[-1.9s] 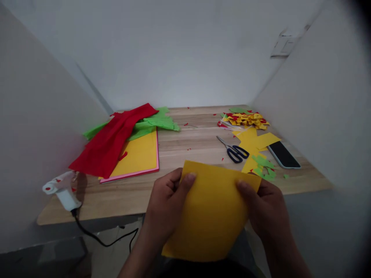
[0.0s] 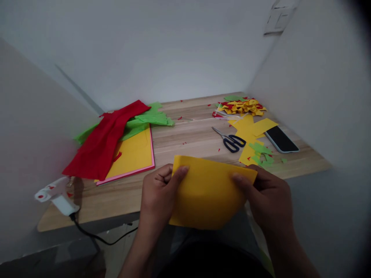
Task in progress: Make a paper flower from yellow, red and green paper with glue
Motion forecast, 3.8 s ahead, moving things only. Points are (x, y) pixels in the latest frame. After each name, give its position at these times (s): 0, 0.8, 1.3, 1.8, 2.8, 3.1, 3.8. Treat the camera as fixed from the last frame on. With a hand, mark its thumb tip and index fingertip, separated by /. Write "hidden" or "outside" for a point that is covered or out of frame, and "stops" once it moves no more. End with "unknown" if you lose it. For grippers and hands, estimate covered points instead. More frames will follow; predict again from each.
folded yellow paper sheet: (208, 193) (205, 193) (201, 196) (192, 186) (192, 175) stops
left hand: (188, 168)/(180, 185) (184, 171)/(181, 183) (183, 171)/(176, 184) (179, 156)/(179, 164) (171, 152)/(169, 154) (203, 159)/(203, 152) (211, 164)/(205, 149)
right hand: (232, 174)/(233, 182) (229, 173)/(228, 181) (226, 171)/(229, 187) (195, 167)/(193, 155) (190, 158)/(197, 143) (194, 159)/(196, 145) (216, 207)/(213, 185)

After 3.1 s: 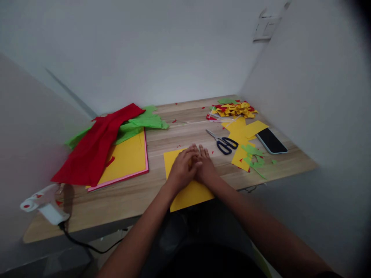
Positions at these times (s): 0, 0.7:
left hand: (196, 162)/(196, 155) (204, 167)/(199, 152)
right hand: (187, 163)/(190, 148) (210, 210)/(206, 189)

